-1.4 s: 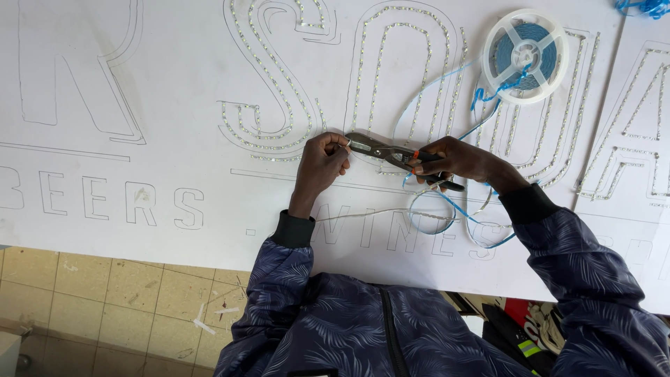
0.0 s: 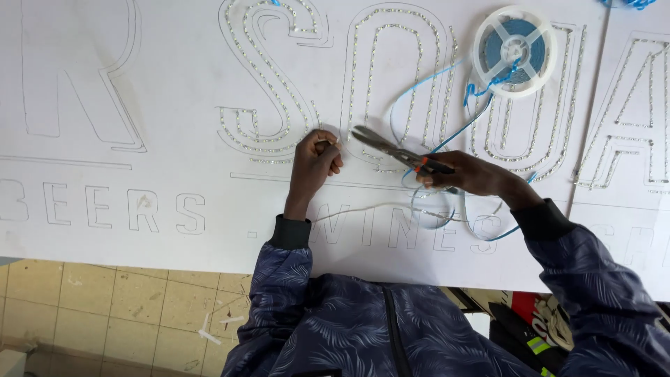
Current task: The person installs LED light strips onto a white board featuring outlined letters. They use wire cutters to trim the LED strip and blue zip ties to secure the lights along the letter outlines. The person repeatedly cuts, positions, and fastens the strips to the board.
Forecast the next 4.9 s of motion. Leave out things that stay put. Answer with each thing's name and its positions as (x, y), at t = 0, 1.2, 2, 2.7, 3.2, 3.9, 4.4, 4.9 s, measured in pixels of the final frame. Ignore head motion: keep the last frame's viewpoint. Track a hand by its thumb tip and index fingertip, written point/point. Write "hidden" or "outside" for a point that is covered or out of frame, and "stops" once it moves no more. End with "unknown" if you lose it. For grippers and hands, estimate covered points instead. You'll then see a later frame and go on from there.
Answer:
metal snips with black and orange handles: (406, 157) (418, 170) (404, 175) (433, 183) (584, 272) (549, 253) stops
white LED strip: (403, 204) (404, 218) (404, 226) (416, 220) (430, 290) (463, 348) (449, 333) (453, 334)
left hand: (338, 148)/(339, 142) (338, 147)/(336, 141) (342, 143)/(340, 141) (336, 142)/(337, 141) (341, 148)/(341, 146) (482, 255)/(505, 242) (469, 257)/(476, 255) (459, 271)/(475, 259)
right hand: (422, 182)/(418, 178) (416, 205)/(426, 169) (401, 211)/(420, 174) (419, 220)/(441, 181) (576, 283)/(573, 249) (537, 256)/(542, 233) stops

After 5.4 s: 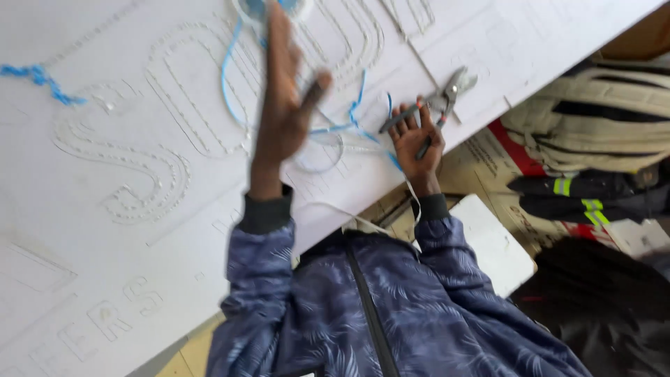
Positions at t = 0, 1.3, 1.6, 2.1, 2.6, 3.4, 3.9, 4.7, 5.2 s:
metal snips with black and orange handles: (435, 106) (423, 76) (398, 60) (393, 83) stops
white LED strip: (366, 222) (305, 137) (339, 173) (338, 191) (321, 230) (212, 249) (200, 292) (272, 299) (292, 304)
curly blue backing tape: (353, 117) (282, 119) (272, 122) (264, 132) (271, 156) (212, 236) (213, 277) (276, 284) (283, 279)
left hand: (327, 77)/(275, 13) (256, 132)/(256, 132) (257, 140)/(252, 133) (259, 160)/(262, 145) (259, 164)/(267, 164) (220, 245)/(234, 235) (210, 255)/(246, 248) (277, 256)/(282, 247) (289, 266)/(288, 239)
right hand: (431, 122)/(418, 97) (403, 109)/(410, 88) (389, 96)/(420, 64) (349, 151)/(331, 121) (312, 176)/(301, 136) (236, 228)/(222, 221) (240, 269)/(226, 245) (286, 284)/(271, 266) (316, 263)/(304, 262)

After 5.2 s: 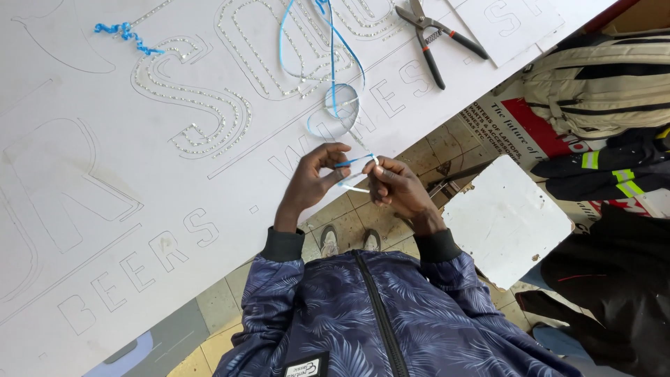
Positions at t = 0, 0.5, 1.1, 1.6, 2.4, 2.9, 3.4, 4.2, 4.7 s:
white LED strip: (361, 186) (386, 141) (404, 149) (407, 146) (346, 148) (322, 147) (342, 167) (338, 171) (334, 174)
curly blue backing tape: (354, 160) (330, 151) (288, 100) (256, 103) (263, 109) stops
left hand: (349, 173)/(349, 147) (300, 140)/(302, 133) (215, 111)/(213, 97) (197, 96)/(186, 79) (254, 188)/(258, 195) (218, 191)/(223, 195) (247, 194)/(254, 195) (281, 208)/(292, 199) (267, 212)/(274, 206)
right hand: (374, 170)/(362, 170) (392, 124)/(379, 128) (428, 106)/(418, 100) (423, 118)/(413, 109) (450, 92)/(443, 82) (404, 106)/(403, 99) (410, 127)/(407, 117) (287, 208)/(278, 202) (293, 216)/(285, 210)

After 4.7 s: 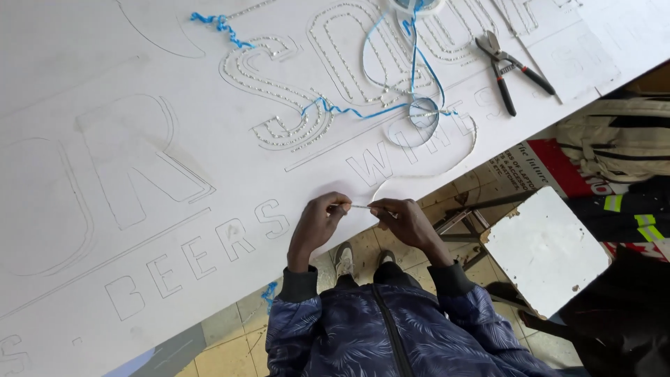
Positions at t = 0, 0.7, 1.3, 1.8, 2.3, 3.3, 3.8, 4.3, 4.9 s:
white LED strip: (424, 176) (429, 179) (501, 177) (500, 167) (490, 158) (325, 40) (257, 65) (257, 64) (253, 67)
left hand: (349, 206)/(354, 201) (345, 201)/(346, 199) (445, 210)/(453, 208) (427, 196)/(438, 189) (384, 160)/(394, 152) (240, 68)/(241, 63) (252, 63)/(244, 65) (252, 74)/(261, 66) (257, 85)/(260, 67)
right hand: (375, 212)/(366, 206) (412, 211)/(402, 204) (453, 209)/(442, 198) (440, 196)/(431, 196) (398, 166)/(391, 166) (313, 40)/(316, 40) (267, 66)/(263, 67) (264, 60)/(257, 65) (252, 52)/(228, 31)

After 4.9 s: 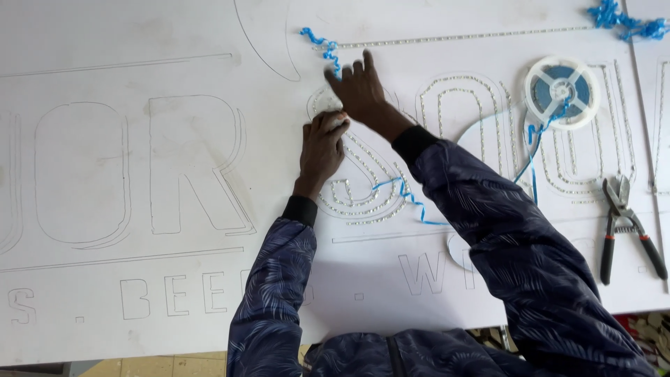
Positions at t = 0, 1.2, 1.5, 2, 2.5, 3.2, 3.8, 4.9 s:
white LED strip: (340, 119) (348, 97) (355, 101) (353, 99) (347, 102) (349, 100) (348, 96) (437, 156)
left hand: (337, 139)/(349, 122) (337, 113)/(340, 111) (349, 109)/(342, 109) (339, 110)/(342, 106) (335, 113)/(340, 111) (334, 113)/(341, 108) (341, 120)/(344, 110) (349, 111)/(351, 105)
right hand: (345, 93)/(330, 67) (347, 98)/(341, 95) (346, 99)/(340, 98) (345, 99)/(342, 97) (344, 101)/(344, 100) (341, 102)/(344, 98) (348, 96)/(347, 94) (371, 116)/(365, 104)

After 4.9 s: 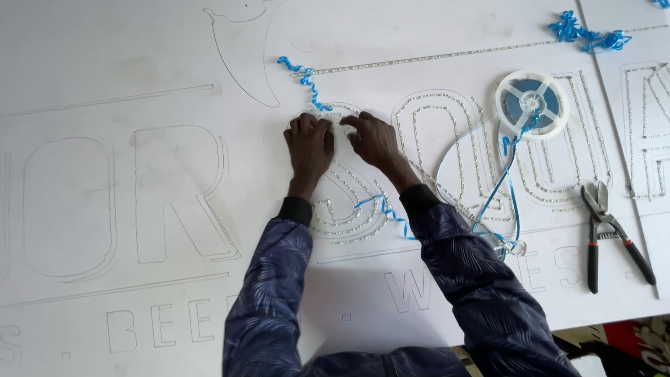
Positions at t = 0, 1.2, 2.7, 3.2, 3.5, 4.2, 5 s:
white LED strip: (417, 170) (411, 166) (417, 170) (416, 170) (362, 133) (363, 135) (377, 126)
left hand: (328, 132)/(330, 126) (336, 125)/(333, 127) (350, 135)/(342, 135) (349, 134)/(341, 133) (348, 135)/(342, 134) (349, 137)/(344, 136) (379, 142)/(368, 128)
right hand: (350, 135)/(343, 123) (351, 140)/(342, 136) (358, 138)/(359, 138) (358, 138)/(357, 136) (365, 134)/(364, 134) (373, 134)/(379, 136) (377, 123)/(382, 123)

